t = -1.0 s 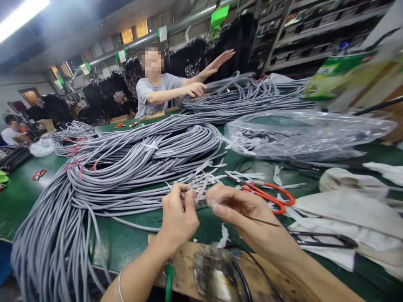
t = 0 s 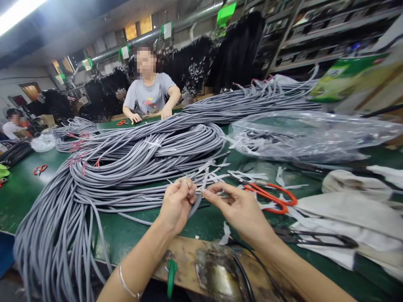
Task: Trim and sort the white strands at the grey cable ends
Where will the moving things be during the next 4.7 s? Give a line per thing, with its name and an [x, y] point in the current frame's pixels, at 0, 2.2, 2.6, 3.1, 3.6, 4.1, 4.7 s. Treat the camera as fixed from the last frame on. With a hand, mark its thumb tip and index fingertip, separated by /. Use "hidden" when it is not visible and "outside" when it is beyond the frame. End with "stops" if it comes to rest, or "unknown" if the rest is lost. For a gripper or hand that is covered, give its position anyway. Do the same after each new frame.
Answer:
grey cable with stripped end and white strands: [194, 201] [204, 194] [206, 193] [197, 195] [182, 196] [206, 197] [206, 210]
left hand: [195, 180]/[188, 190] [199, 194]/[203, 199] [198, 194]/[205, 200] [196, 181]/[201, 199] [170, 167]/[170, 188] [212, 191]/[203, 199] [213, 189]/[205, 208]
right hand: [199, 189]/[205, 197] [239, 177]/[248, 179] [235, 190]/[234, 196] [226, 186]/[227, 198] [219, 184]/[227, 203] [220, 193]/[241, 215] [236, 179]/[237, 186]

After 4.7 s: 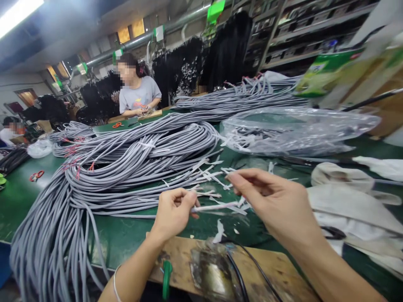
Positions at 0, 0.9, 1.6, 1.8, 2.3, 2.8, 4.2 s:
grey cable with stripped end and white strands: [196, 209] [194, 198] [195, 206] [193, 204] [191, 196] [196, 193] [209, 199]
left hand: [202, 188]/[196, 208] [204, 200]/[204, 193] [204, 193]/[200, 206] [196, 186]/[187, 200] [193, 189]/[193, 192] [198, 194]/[201, 190] [210, 198]/[215, 203]
right hand: [222, 177]/[225, 184] [197, 194]/[197, 196] [206, 186]/[208, 190] [204, 184]/[202, 181] [192, 200]/[191, 206] [208, 189]/[209, 197] [220, 186]/[214, 200]

